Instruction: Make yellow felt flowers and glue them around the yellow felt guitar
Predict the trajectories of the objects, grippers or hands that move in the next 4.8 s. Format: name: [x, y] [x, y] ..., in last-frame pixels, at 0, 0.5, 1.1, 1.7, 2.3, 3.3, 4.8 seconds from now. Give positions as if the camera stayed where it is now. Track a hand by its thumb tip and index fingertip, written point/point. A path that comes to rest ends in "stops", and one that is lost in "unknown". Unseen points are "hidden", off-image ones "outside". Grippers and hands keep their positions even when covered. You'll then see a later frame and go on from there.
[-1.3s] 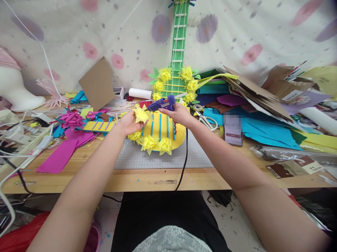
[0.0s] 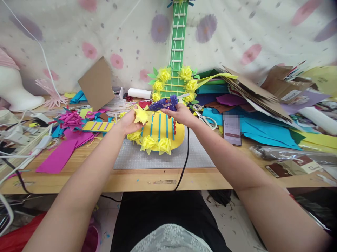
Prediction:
blue hot glue gun: [165, 104] [164, 107] [164, 106] [163, 105] [166, 107] [206, 115] [208, 116]
yellow felt flower: [141, 115] [140, 113] [141, 114] [142, 116] [142, 114] [184, 133] [179, 141]
left hand: [139, 105]/[147, 108] [138, 105]/[147, 106] [141, 107]/[148, 106] [141, 105]/[150, 108] [142, 106]/[149, 107] [190, 142]/[192, 127] [181, 135]/[180, 134]
right hand: [162, 110]/[166, 113] [160, 113]/[165, 115] [160, 112]/[163, 113] [160, 111]/[163, 113] [163, 114]/[164, 112] [208, 115]/[202, 121] [209, 115]/[203, 121]

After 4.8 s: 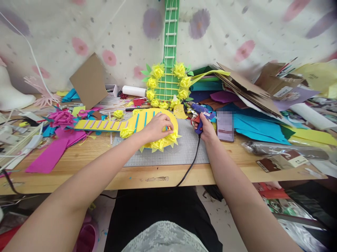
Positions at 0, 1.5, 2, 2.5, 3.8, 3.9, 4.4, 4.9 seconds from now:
blue hot glue gun: [201, 113] [201, 113] [201, 113] [199, 113] [161, 107] [161, 107] [159, 105] [161, 104]
left hand: [173, 132]/[172, 132] [146, 97]/[145, 97] unknown
right hand: [201, 112]/[196, 118] [203, 112]/[197, 118] [200, 113]/[196, 117] [199, 113]/[195, 118] [157, 113]/[163, 117] [157, 114]/[162, 118] [154, 112]/[160, 114] [157, 110]/[162, 113]

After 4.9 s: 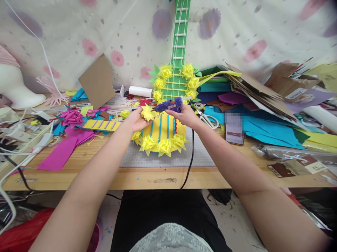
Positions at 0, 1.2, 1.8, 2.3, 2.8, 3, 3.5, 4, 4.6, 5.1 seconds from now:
blue hot glue gun: [170, 105] [175, 104] [172, 105] [173, 104] [203, 103] [215, 109] [218, 113] stops
yellow felt flower: [148, 113] [147, 112] [149, 112] [150, 113] [172, 110] [182, 109] [188, 124] [187, 126] stops
right hand: [166, 111]/[171, 114] [170, 109]/[171, 113] [168, 111]/[172, 116] [168, 110]/[173, 114] [202, 104]/[197, 112] [217, 107]/[209, 115] [219, 110]/[211, 117] stops

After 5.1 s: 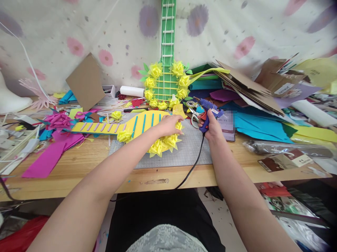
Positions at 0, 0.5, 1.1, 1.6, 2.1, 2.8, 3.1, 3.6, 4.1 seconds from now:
blue hot glue gun: [210, 110] [208, 111] [208, 111] [207, 111] [204, 112] [200, 114] stops
left hand: [182, 133]/[183, 120] [179, 117]/[182, 117] [181, 120]/[181, 121] [178, 117]/[180, 118] [141, 111]/[146, 104] [176, 131]/[181, 126] [174, 128]/[178, 123] [172, 127]/[178, 123] [174, 124]/[180, 119]
right hand: [210, 108]/[203, 115] [207, 109]/[201, 116] [207, 110]/[201, 116] [207, 110]/[201, 116] [202, 111]/[199, 117] [196, 114]/[194, 118] stops

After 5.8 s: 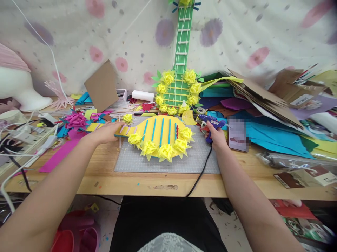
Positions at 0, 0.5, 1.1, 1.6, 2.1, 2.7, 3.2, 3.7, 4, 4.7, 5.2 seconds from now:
blue hot glue gun: [212, 123] [211, 123] [213, 121] [215, 120] [212, 118] [205, 119] stops
yellow felt guitar: [157, 132] [156, 132] [158, 113] [158, 93] [157, 127] [154, 132] stops
left hand: [116, 137]/[126, 125] [121, 136]/[129, 126] [121, 121]/[126, 110] [126, 114]/[124, 101] [123, 128]/[129, 120] [121, 131]/[128, 124] [122, 119]/[122, 115] [116, 125]/[118, 119] [120, 118]/[119, 113] [131, 114]/[129, 109] [124, 111]/[131, 107]
right hand: [206, 121]/[206, 126] [207, 121]/[206, 125] [209, 120]/[208, 125] [211, 119]/[209, 125] [208, 117]/[206, 122] [200, 120]/[200, 126] stops

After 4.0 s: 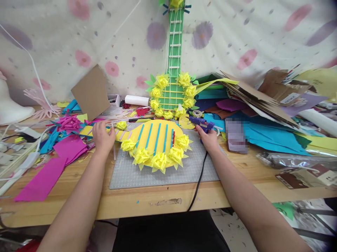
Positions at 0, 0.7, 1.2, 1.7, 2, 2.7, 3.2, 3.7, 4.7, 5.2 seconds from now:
blue hot glue gun: [202, 124] [202, 125] [203, 125] [204, 122] [202, 126] [201, 128] [201, 127] [181, 119] [179, 114] [180, 115]
yellow felt flower: [121, 125] [123, 119] [124, 121] [115, 120] [118, 121] [118, 122] [137, 119] [153, 123] [154, 124] [153, 120]
left hand: [114, 127]/[112, 121] [125, 121]/[123, 115] [117, 119]/[125, 114] [102, 120]/[112, 113] [111, 121]/[118, 115] [106, 121]/[119, 116] [129, 116]/[138, 112] [148, 117]/[156, 115] stops
right hand: [197, 126]/[197, 129] [197, 125]/[196, 129] [198, 126]/[197, 130] [199, 122]/[197, 128] [197, 127]/[196, 131] [196, 128]/[194, 133] [196, 128]/[194, 132] [176, 125]/[181, 130] [174, 120]/[175, 121] [175, 122]/[175, 120]

